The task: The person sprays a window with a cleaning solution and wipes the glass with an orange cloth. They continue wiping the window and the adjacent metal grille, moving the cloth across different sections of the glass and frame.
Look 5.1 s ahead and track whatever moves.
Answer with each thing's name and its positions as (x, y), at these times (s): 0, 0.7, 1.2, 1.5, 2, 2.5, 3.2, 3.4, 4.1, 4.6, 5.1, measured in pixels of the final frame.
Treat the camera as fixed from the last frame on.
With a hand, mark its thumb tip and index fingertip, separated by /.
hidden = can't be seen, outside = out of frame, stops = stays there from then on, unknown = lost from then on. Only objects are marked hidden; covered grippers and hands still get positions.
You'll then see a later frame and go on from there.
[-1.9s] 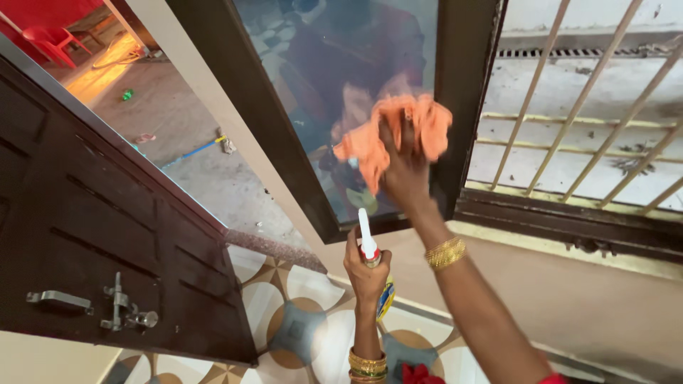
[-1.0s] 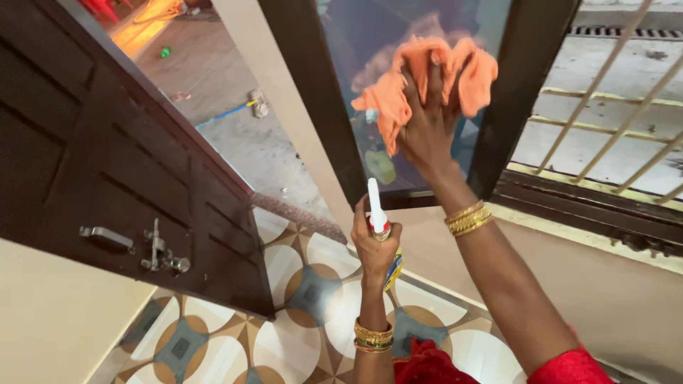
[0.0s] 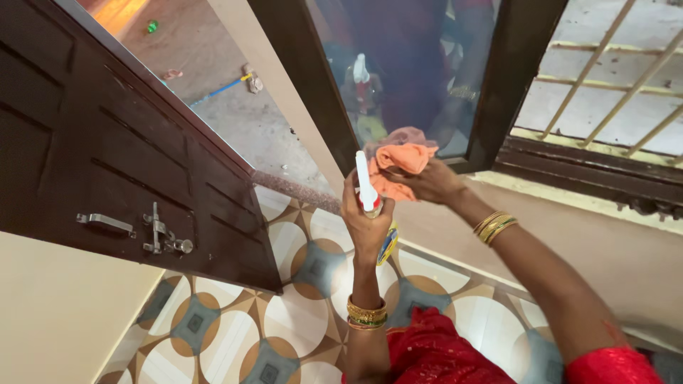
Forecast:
orange cloth: (399, 165) (413, 38) (444, 137) (445, 156) (428, 167) (455, 73) (499, 124) (452, 145) (510, 76) (520, 52) (436, 73)
spray bottle with white nozzle: (372, 209) (393, 211) (390, 210) (387, 209) (387, 199) (387, 196) (393, 193) (397, 193) (402, 186) (397, 188) (384, 188)
left hand: (386, 197)/(361, 167) (406, 202)/(385, 169) (401, 200)/(380, 168) (397, 199)/(379, 165) (403, 189)/(388, 157) (404, 190)/(393, 153) (408, 185)/(397, 149) (412, 185)/(401, 150) (417, 181)/(400, 147) (412, 182)/(397, 146) (400, 179)/(381, 146)
right hand: (400, 185)/(376, 168) (405, 75)/(395, 33) (414, 151)/(427, 124) (411, 166)/(427, 146) (391, 178)/(402, 165) (413, 100)/(423, 76) (448, 137)/(472, 126) (420, 160)/(438, 138) (456, 95)/(481, 71) (462, 76)/(485, 49) (402, 108)/(410, 73)

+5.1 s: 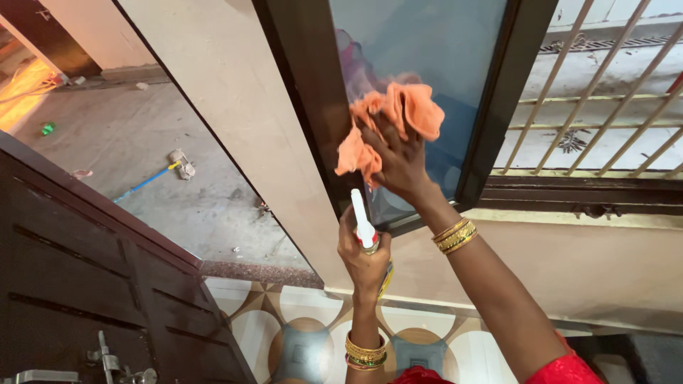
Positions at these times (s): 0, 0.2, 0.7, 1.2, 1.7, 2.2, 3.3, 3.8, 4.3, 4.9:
orange cloth: (388, 124) (394, 171) (390, 100) (451, 92) (437, 178) (435, 143) (427, 102) (399, 187) (440, 112) (394, 170)
spray bottle with white nozzle: (369, 245) (370, 246) (373, 244) (388, 242) (389, 245) (389, 247) (384, 250) (379, 252) (373, 253) (368, 254)
left hand: (382, 232)/(354, 203) (379, 234)/(355, 206) (384, 229)/(356, 203) (396, 228)/(374, 199) (397, 231)/(375, 201) (400, 234)/(375, 207) (394, 233)/(367, 207) (390, 232)/(358, 208) (383, 239)/(356, 214) (378, 234)/(350, 214)
right hand: (363, 161)/(365, 128) (379, 205)/(374, 181) (366, 136)/(371, 93) (402, 118)/(429, 78) (404, 192)/(425, 165) (401, 167)/(426, 134) (396, 133)/(418, 94) (382, 206)/(374, 191) (402, 142)/(415, 107) (378, 187)/(368, 175)

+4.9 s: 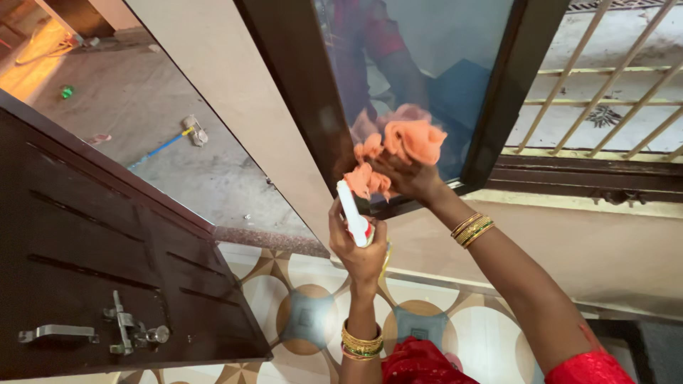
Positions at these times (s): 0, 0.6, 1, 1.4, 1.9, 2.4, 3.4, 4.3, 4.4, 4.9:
orange cloth: (397, 151) (384, 202) (409, 75) (424, 129) (429, 192) (409, 63) (411, 196) (425, 172) (408, 169) (454, 136)
spray bottle with white nozzle: (364, 238) (356, 249) (373, 238) (381, 234) (378, 237) (368, 233) (365, 228) (354, 229) (356, 230) (360, 229)
left hand: (375, 218)/(346, 197) (365, 231)/(335, 206) (381, 223)/(353, 196) (391, 218)/(365, 190) (393, 222)/(367, 194) (379, 221)/(355, 192) (378, 215)/(355, 183) (368, 219)/(354, 188) (371, 220)/(358, 189) (374, 222)/(359, 188)
right hand: (381, 169)/(370, 156) (394, 216)/(378, 206) (385, 107)/(387, 72) (389, 144)/(409, 113) (399, 206)/(412, 184) (378, 96)/(377, 60) (404, 219)/(394, 199) (378, 187)/(394, 159) (373, 188)/(383, 160) (408, 152)/(419, 142)

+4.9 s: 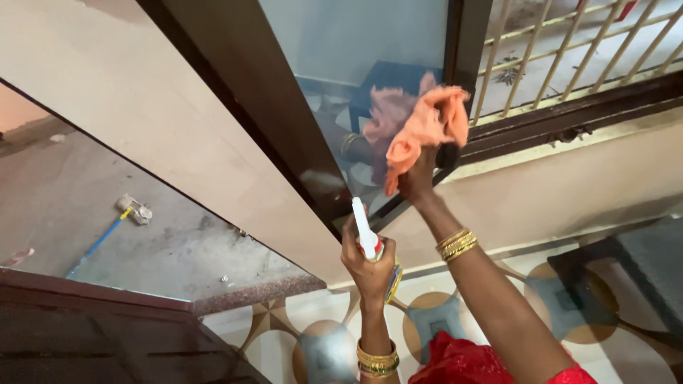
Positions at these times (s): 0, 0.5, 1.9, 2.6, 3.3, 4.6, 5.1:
orange cloth: (427, 128) (398, 85) (413, 172) (364, 90) (388, 137) (367, 91) (388, 193)
spray bottle with white nozzle: (375, 252) (384, 251) (390, 247) (361, 265) (345, 254) (368, 251) (362, 266)
left hand: (385, 239)/(359, 210) (391, 236)/(362, 214) (396, 228)/(361, 207) (378, 257)/(348, 223) (364, 243)/(339, 208) (381, 240)/(353, 208) (377, 248)/(348, 223)
right hand: (387, 157)/(395, 144) (364, 133)/(374, 88) (373, 189)/(373, 164) (326, 145)/(326, 101) (361, 171)/(365, 135) (343, 137)/(336, 107) (381, 228)/(370, 206)

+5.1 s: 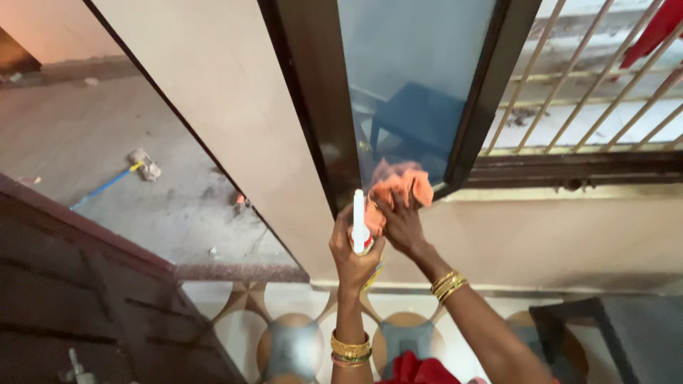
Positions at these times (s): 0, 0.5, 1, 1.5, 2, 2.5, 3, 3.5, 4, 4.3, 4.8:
orange cloth: (397, 192) (429, 58) (416, 190) (404, 69) (412, 175) (410, 85) (376, 179) (416, 119) (421, 156) (415, 178) (366, 79)
spray bottle with white nozzle: (363, 245) (374, 241) (380, 245) (372, 255) (371, 256) (381, 254) (371, 259) (387, 258) (373, 257) (359, 245) (355, 264)
left hand: (380, 233)/(359, 203) (384, 228)/(362, 196) (391, 231)/(367, 200) (381, 240)/(355, 210) (380, 239)/(353, 213) (386, 238)/(364, 209) (381, 240)/(348, 212) (395, 245)/(370, 212) (380, 246)/(356, 215) (368, 233)/(341, 208) (364, 251)/(334, 222)
right hand: (383, 225)/(377, 200) (383, 91)/(407, 45) (387, 204)/(396, 181) (364, 106)/(380, 62) (384, 195)/(388, 169) (380, 120)/(388, 80) (367, 205)/(350, 189) (406, 156)/(394, 123) (388, 172)/(399, 146) (390, 199)/(403, 170) (343, 131)/(328, 87)

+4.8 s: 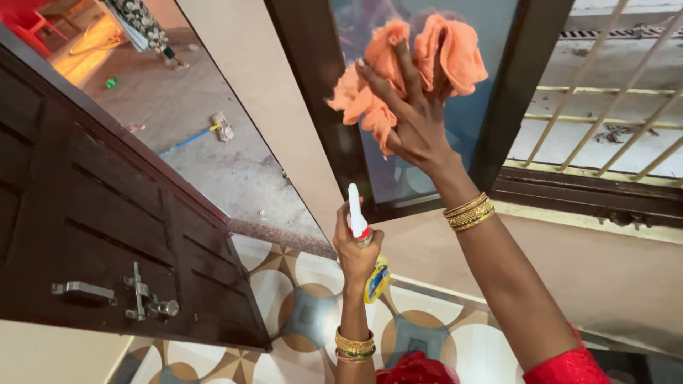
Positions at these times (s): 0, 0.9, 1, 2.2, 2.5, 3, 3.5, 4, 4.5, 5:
orange cloth: (408, 73) (427, 107) (428, 68) (404, 102) (415, 190) (388, 80) (368, 191) (410, 131) (383, 177) (413, 143)
spray bottle with white nozzle: (364, 239) (364, 240) (363, 241) (375, 238) (370, 240) (354, 248) (348, 251) (351, 256) stops
left hand: (375, 229)/(353, 197) (375, 231)/(352, 200) (374, 232)/(351, 202) (385, 229)/(362, 199) (382, 228)/(358, 199) (363, 237)/(338, 209) (356, 239)/(328, 214) (360, 244)/(334, 217) (361, 241)/(334, 217) (361, 246)/(333, 219)
right hand: (378, 118)/(371, 75) (397, 133)/(408, 97) (390, 109)/(415, 67) (395, 119)/(402, 82) (405, 199)/(410, 173) (364, 107)/(362, 65) (365, 206)/(348, 189) (401, 144)/(390, 120) (379, 191)/(366, 173) (390, 159)/(398, 127)

